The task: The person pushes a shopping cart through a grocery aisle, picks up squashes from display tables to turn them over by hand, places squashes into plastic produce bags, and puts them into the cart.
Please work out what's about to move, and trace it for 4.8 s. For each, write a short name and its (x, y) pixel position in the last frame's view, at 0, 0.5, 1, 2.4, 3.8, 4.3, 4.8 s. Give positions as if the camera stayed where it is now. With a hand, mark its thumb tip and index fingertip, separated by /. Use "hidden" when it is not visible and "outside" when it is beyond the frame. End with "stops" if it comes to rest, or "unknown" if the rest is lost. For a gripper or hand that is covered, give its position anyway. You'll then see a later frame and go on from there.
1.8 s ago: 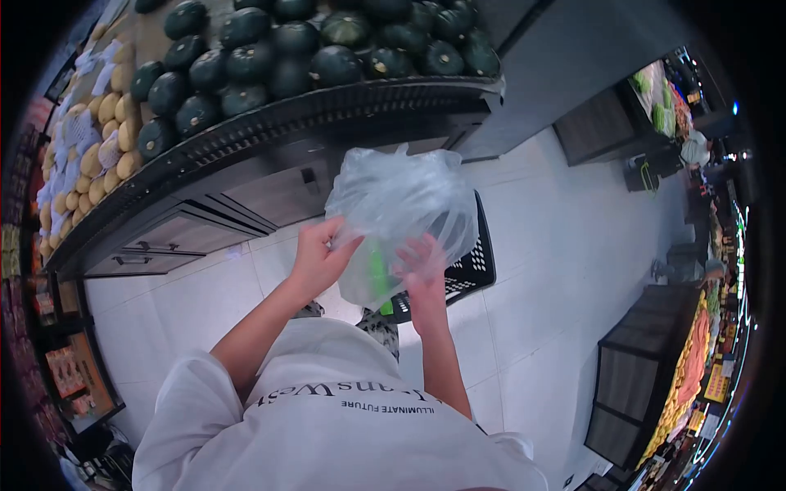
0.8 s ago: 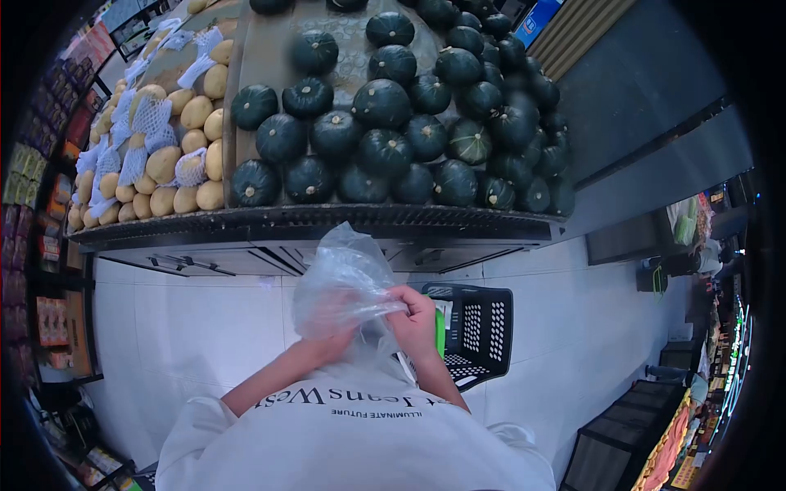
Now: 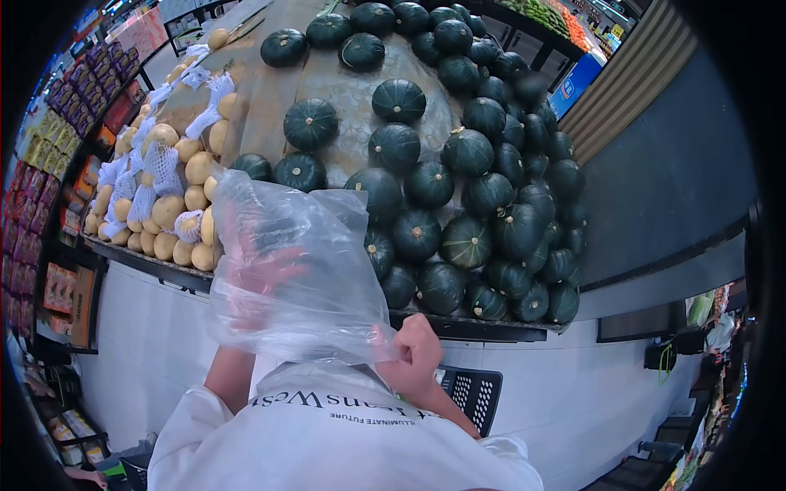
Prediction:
clear plastic produce bag: (298, 270) (291, 256) (273, 209) (291, 210) (268, 252) (263, 234) (270, 228)
left hand: (274, 250)/(278, 226) (323, 289)/(320, 261) (297, 233)/(273, 185) (265, 244)/(224, 207) (280, 247)/(287, 221) (299, 242)/(302, 203) (285, 229)/(288, 204)
right hand: (374, 331)/(392, 336) (380, 267)/(384, 232) (312, 228)/(319, 192) (325, 206)/(354, 163) (317, 278)/(316, 245) (299, 207)/(311, 191) (298, 206)/(303, 201)

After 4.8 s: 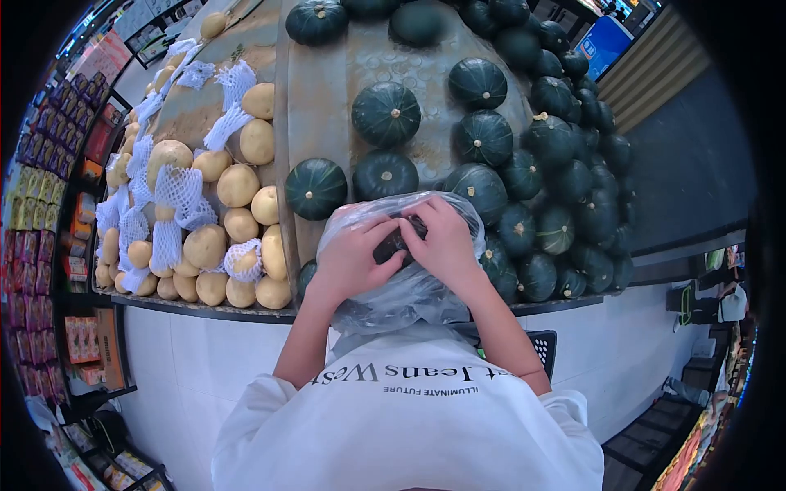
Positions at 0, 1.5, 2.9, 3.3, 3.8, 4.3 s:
dark green squash with a tan scar: (386, 113) (413, 107) (460, 178) (462, 189) (463, 194) (461, 202)
left hand: (399, 253)/(397, 223) (431, 175)/(390, 133) (457, 224)/(428, 131) (445, 224)/(430, 161) (436, 227)/(433, 165) (440, 202)/(422, 168)
right hand: (407, 223)/(411, 215) (397, 145)/(442, 87) (522, 166)/(433, 147) (532, 180)/(461, 149) (538, 197)/(469, 159) (543, 224)/(469, 173)

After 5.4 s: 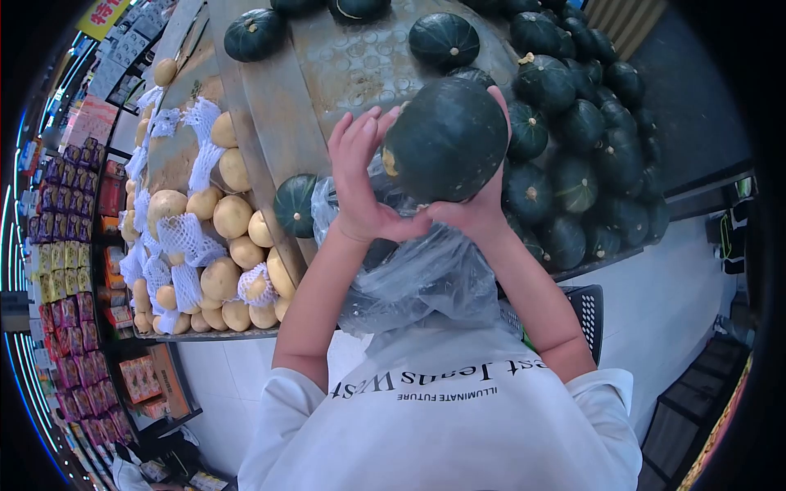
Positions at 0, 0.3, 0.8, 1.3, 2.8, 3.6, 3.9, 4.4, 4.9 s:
dark green squash with a tan scar: (446, 140) (418, 164) (414, 144) (423, 155) (416, 161) stops
left hand: (435, 209)/(374, 121) (431, 211)/(367, 130) (444, 192)/(364, 138) (419, 198)/(415, 187) (414, 192)/(401, 197) (415, 194)/(399, 201) (413, 194)/(394, 198) (409, 187)/(389, 192) (413, 192)/(384, 190)
right hand: (424, 211)/(491, 89) (399, 241)/(473, 101) (437, 186)/(415, 120) (473, 198)/(403, 137) (465, 202)/(406, 142) (469, 200)/(406, 141) (466, 198)/(403, 141) stops

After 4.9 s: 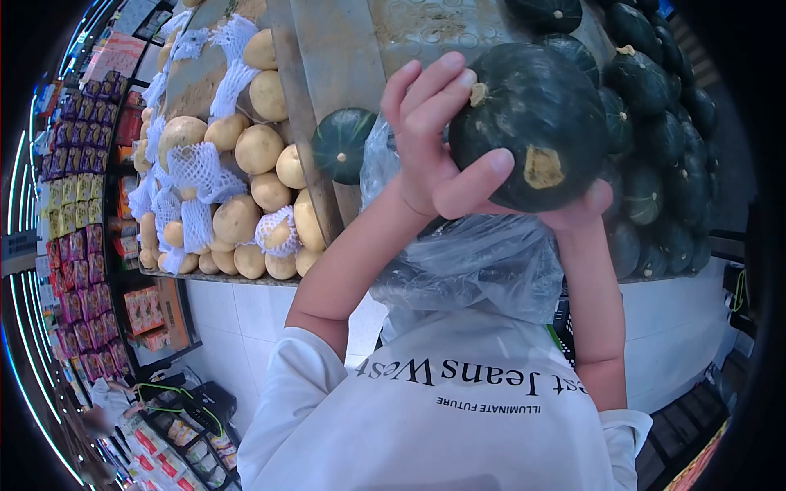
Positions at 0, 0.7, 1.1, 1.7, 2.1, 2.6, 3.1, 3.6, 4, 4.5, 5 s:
dark green squash with a tan scar: (529, 128) (527, 108) (542, 114) (548, 120) (555, 138) (558, 158) (559, 166) (536, 118) (496, 79) (490, 80) (520, 112)
left hand: (520, 163)/(508, 153) (550, 186)/(490, 99) (536, 189)/(449, 46) (543, 190)/(469, 52) (534, 203)/(511, 86) (526, 229)/(536, 148) (525, 225)/(538, 171) (543, 190)/(463, 55) (490, 108)/(427, 42) (423, 74)/(444, 49) (498, 127)/(454, 51)
right hand: (581, 192)/(497, 98) (606, 115)/(529, 80) (609, 104)/(524, 67) (588, 120)/(525, 71) (572, 107)/(517, 74) (570, 101)/(524, 80) (577, 98)/(530, 82) (602, 100)/(533, 65) (580, 78)/(471, 80) (570, 91)/(465, 96) (594, 103)/(510, 70)

